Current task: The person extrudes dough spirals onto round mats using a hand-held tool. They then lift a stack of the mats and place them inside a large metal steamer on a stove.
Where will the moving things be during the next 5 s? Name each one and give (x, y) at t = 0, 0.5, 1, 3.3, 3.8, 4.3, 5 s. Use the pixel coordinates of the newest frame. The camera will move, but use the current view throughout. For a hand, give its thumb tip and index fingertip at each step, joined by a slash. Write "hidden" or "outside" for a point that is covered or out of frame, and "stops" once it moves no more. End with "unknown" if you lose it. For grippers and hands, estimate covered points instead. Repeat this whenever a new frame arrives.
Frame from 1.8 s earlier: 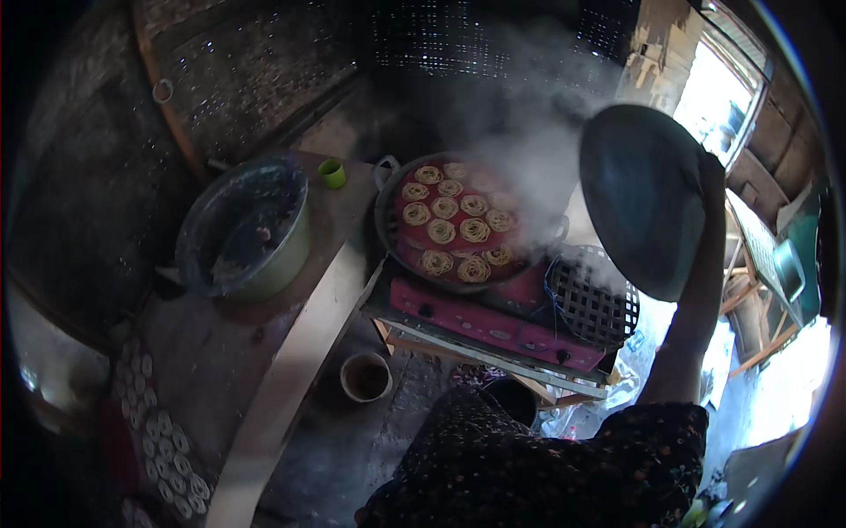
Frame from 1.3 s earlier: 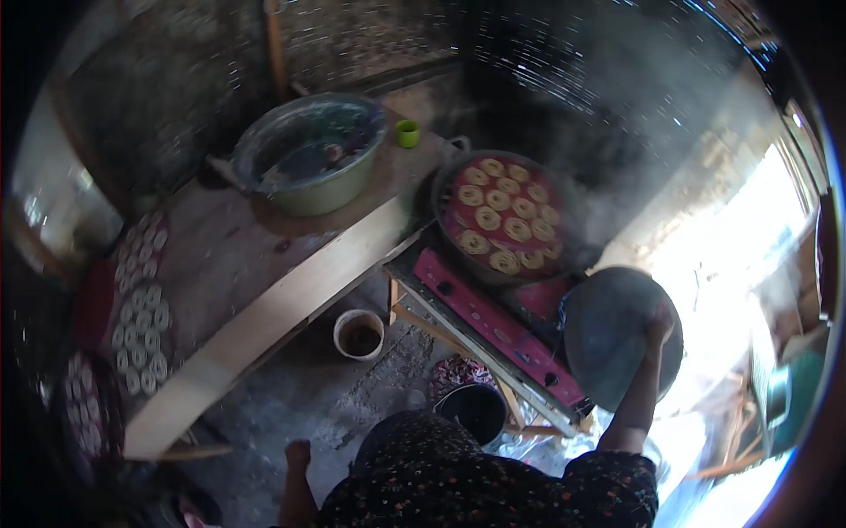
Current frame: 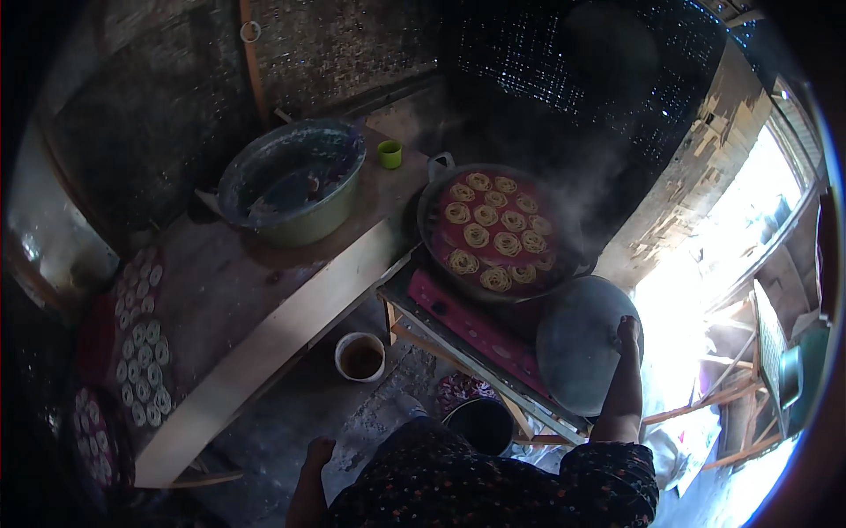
stack of pink mats with yellow steamed spirals: (494, 231) (494, 231) (494, 231) (283, 412) hidden hidden hidden
left hand: (335, 444)/(330, 446) (333, 395)/(331, 396) (371, 301)/(372, 296) (150, 322)/(165, 324) unknown

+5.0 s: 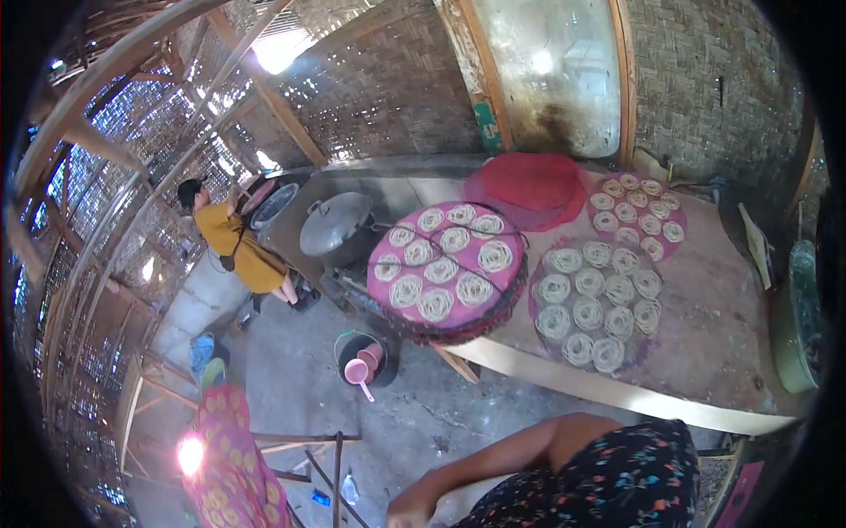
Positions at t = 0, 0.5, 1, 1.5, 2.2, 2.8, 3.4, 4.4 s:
stack of pink mats with white spirals on a corded rack: (444, 265) (444, 265) (440, 269) (423, 261) (387, 242) (362, 276) (642, 365) (737, 420)
left hand: outside (384, 286)/(382, 274) (420, 277)/(422, 264) (400, 255)/(404, 246) (296, 178)/(302, 166) (273, 112)/(293, 95) (615, 96)/(626, 92) (770, 303)/(773, 295)
right hand: outside/(406, 525) (450, 261)/(451, 257) (444, 256)/(448, 251) (489, 203)/(495, 202) (540, 126)/(535, 148) unknown

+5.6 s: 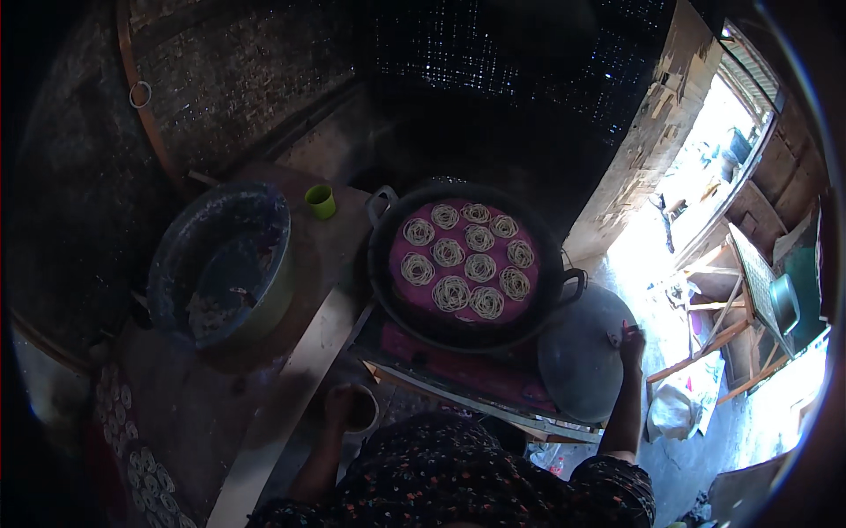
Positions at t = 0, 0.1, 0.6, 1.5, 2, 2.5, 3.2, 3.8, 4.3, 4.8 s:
round metal steamer lid: (588, 351) (588, 351) (585, 345) (641, 257) (488, 238) (470, 242) (480, 254) (491, 222) stops
left hand: (351, 396)/(352, 389) (347, 396)/(350, 388) (359, 401)/(360, 396) (377, 367)/(372, 350) (442, 353)/(421, 316) (432, 352)/(412, 326) (431, 355)/(410, 325) outside/(354, 527) outside/(338, 527) (337, 505)/(339, 503)
right hand: (618, 331)/(623, 333) (627, 315)/(633, 315) (617, 309)/(618, 316) (688, 226)/(697, 208) (503, 159)/(500, 163) (454, 179)/(456, 184) (452, 191)/(460, 194) (451, 194)/(453, 183) (362, 487)/(367, 485) (583, 352)/(573, 352)

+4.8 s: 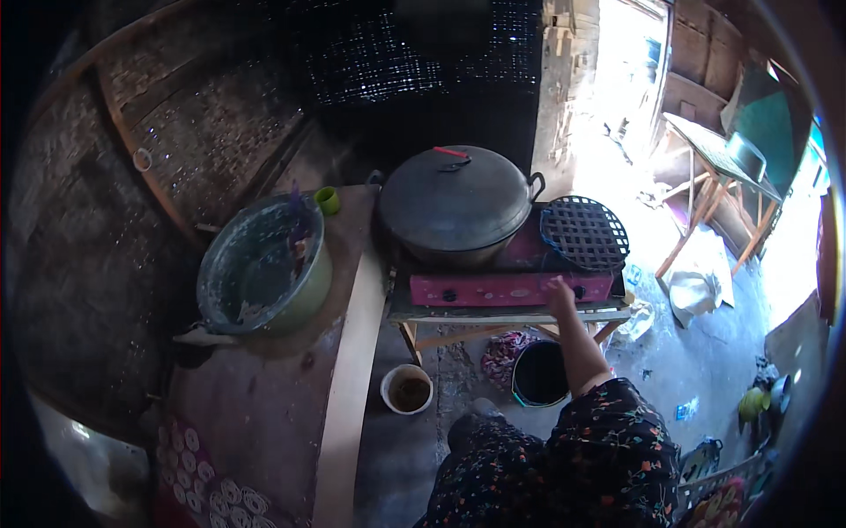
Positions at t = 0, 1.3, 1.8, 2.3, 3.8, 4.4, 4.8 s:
round woven bamboo rack with blue cord: (584, 234) (595, 100) (167, 336) hidden outside stops
left hand: (408, 491)/(409, 490) (438, 515)/(436, 514) (355, 517)/(321, 509) unknown
right hand: (560, 277)/(552, 280) (606, 180)/(612, 162) (302, 314)/(272, 309) outside outside (240, 449)/(233, 444) (271, 385)/(275, 381)

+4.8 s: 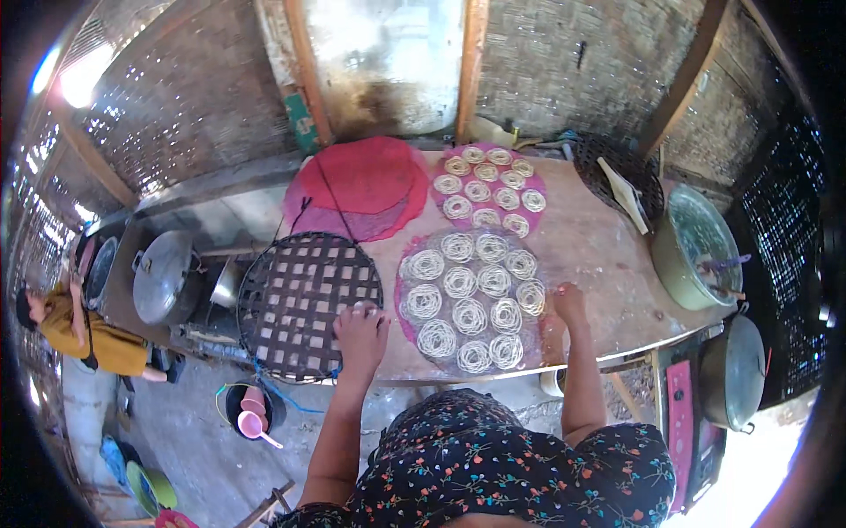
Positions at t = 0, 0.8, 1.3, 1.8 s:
greyish mesh mat with white dough spirals: (472, 300) (472, 300) (472, 300) (412, 280)
left hand: (382, 322)/(378, 319) (391, 290)/(384, 286) (400, 282)/(391, 278) (347, 239)/(345, 238)
right hand: (557, 288)/(560, 289) (539, 327)/(545, 329) (542, 329)/(539, 332) (496, 250)/(498, 259)

